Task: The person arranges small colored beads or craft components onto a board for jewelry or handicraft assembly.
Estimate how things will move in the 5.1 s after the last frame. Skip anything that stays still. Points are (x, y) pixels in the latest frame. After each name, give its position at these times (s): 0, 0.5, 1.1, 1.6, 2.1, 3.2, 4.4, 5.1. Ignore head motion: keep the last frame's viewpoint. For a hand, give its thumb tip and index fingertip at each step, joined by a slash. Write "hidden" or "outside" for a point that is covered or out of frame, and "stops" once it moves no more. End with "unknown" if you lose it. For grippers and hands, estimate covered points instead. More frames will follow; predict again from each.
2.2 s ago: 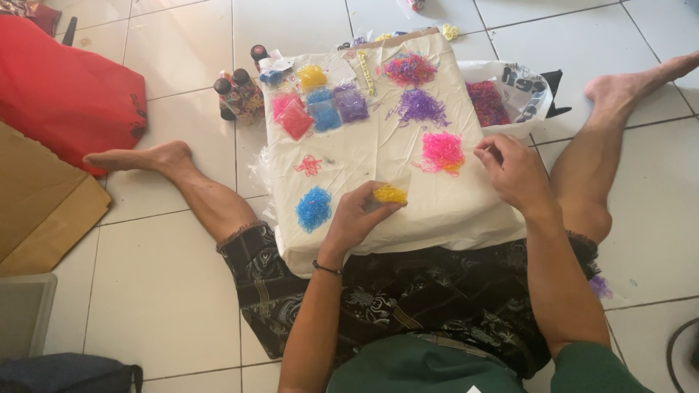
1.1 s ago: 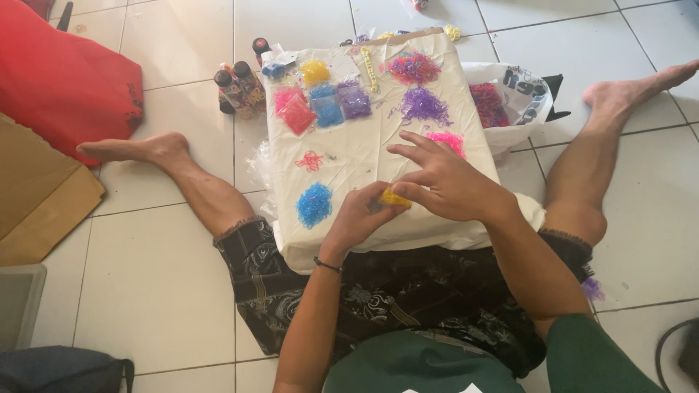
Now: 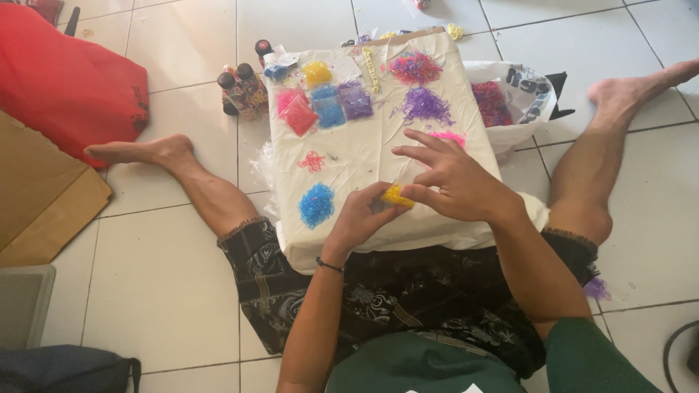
right hand: (399, 194)/(420, 202) (403, 189)/(392, 189) (476, 167)/(472, 160) (474, 161)/(472, 160) (474, 157)/(474, 150) (472, 167)/(473, 162) (479, 155)/(478, 151) (465, 170)/(466, 168)

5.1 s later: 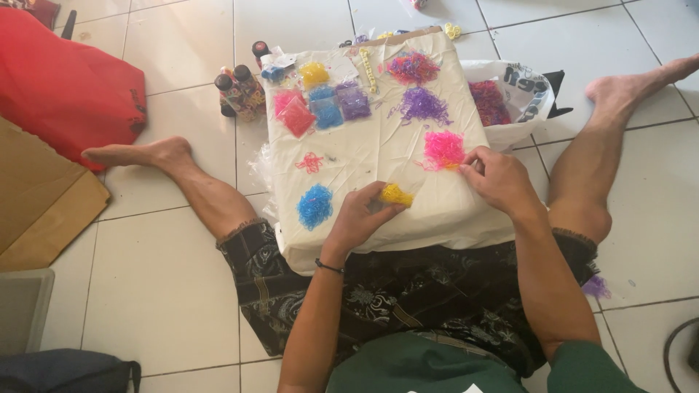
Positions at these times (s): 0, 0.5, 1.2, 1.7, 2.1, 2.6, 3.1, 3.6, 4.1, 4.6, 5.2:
right hand: (464, 169)/(465, 167) (469, 157)/(469, 155) (463, 145)/(475, 155) (464, 140)/(465, 149) (450, 138)/(455, 145) (437, 146)/(436, 146) (490, 171)/(489, 167) (495, 179)/(495, 179) (472, 153)/(473, 149) (472, 165)/(470, 165) (419, 165)/(420, 164)

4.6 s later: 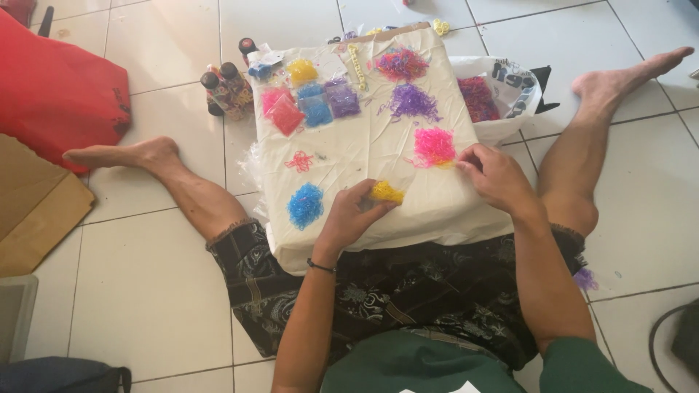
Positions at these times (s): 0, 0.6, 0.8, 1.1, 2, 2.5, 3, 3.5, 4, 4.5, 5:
right hand: (461, 161)/(459, 161) (408, 163)/(409, 162) (405, 172)/(400, 174) (386, 189)/(396, 195) (391, 187)/(380, 188) (407, 178)/(408, 175) (453, 177)/(456, 166) (451, 164)/(455, 164) (459, 159)/(464, 165) (447, 144)/(447, 143) (423, 152)/(418, 147)

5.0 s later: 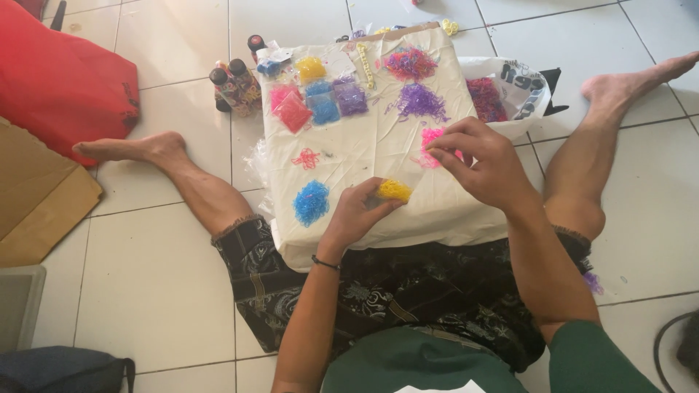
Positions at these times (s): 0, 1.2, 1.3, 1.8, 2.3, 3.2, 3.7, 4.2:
right hand: (431, 151)/(427, 146) (459, 179)/(460, 179) (454, 175)/(454, 174) (415, 166)/(417, 164) (407, 199)/(408, 193) (400, 201)/(391, 203) (438, 152)/(438, 142) (451, 170)/(456, 162)

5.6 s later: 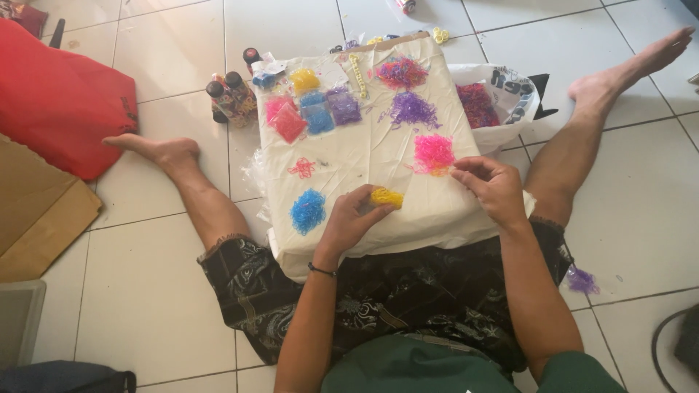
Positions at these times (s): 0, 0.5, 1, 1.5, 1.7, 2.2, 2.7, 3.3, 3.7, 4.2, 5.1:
small clear bag of yellow rubber bands: (388, 195) (389, 197) (388, 196) (384, 194) (387, 194) (390, 191) (392, 196) (388, 195) (399, 197) (404, 218) (394, 199)
left hand: (393, 207)/(388, 194) (396, 210)/(391, 196) (393, 209)/(388, 197) (393, 205)/(385, 192) (392, 206)/(384, 188) (387, 197)/(382, 189) (389, 202)/(383, 190) (386, 200)/(384, 185) (403, 202)/(397, 184) (412, 231)/(402, 211) (397, 210)/(393, 186)
right hand: (454, 171)/(456, 162) (413, 163)/(408, 163) (415, 185)/(423, 208) (407, 209)/(406, 196) (393, 210)/(391, 189) (394, 199)/(395, 189) (400, 200)/(399, 184) (390, 203)/(387, 196) (407, 204)/(405, 197) (417, 227)/(408, 220) (408, 194)/(389, 192)

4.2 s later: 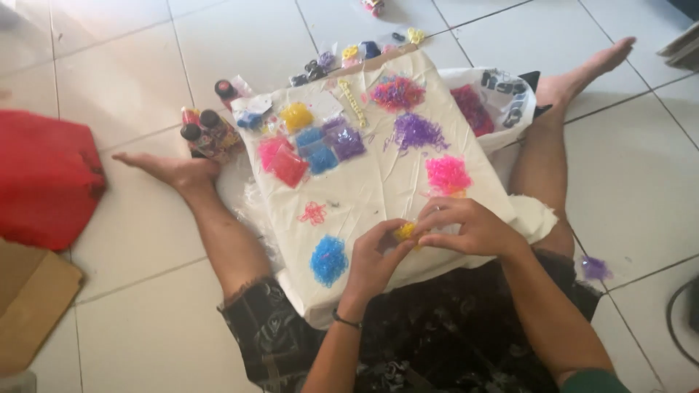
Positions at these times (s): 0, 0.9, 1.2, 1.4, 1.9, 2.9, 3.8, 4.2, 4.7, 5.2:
small clear bag of yellow rubber bands: (407, 231) (398, 212) (398, 207) (396, 207) (397, 204) (397, 202) (389, 197) stops
left hand: (414, 244)/(405, 223) (400, 223)/(397, 198) (400, 216)/(394, 194) (401, 216)/(394, 195) (399, 213)/(392, 192) (396, 213)/(391, 192) (388, 207)/(380, 188) stops
right hand: (419, 241)/(411, 235) (412, 209)/(393, 204) (424, 199)/(400, 200) (407, 208)/(392, 202) (417, 197)/(399, 198) (415, 199)/(397, 200) (453, 181)/(459, 178) (443, 189)/(447, 183) (453, 175)/(454, 174) (466, 170)/(466, 165)

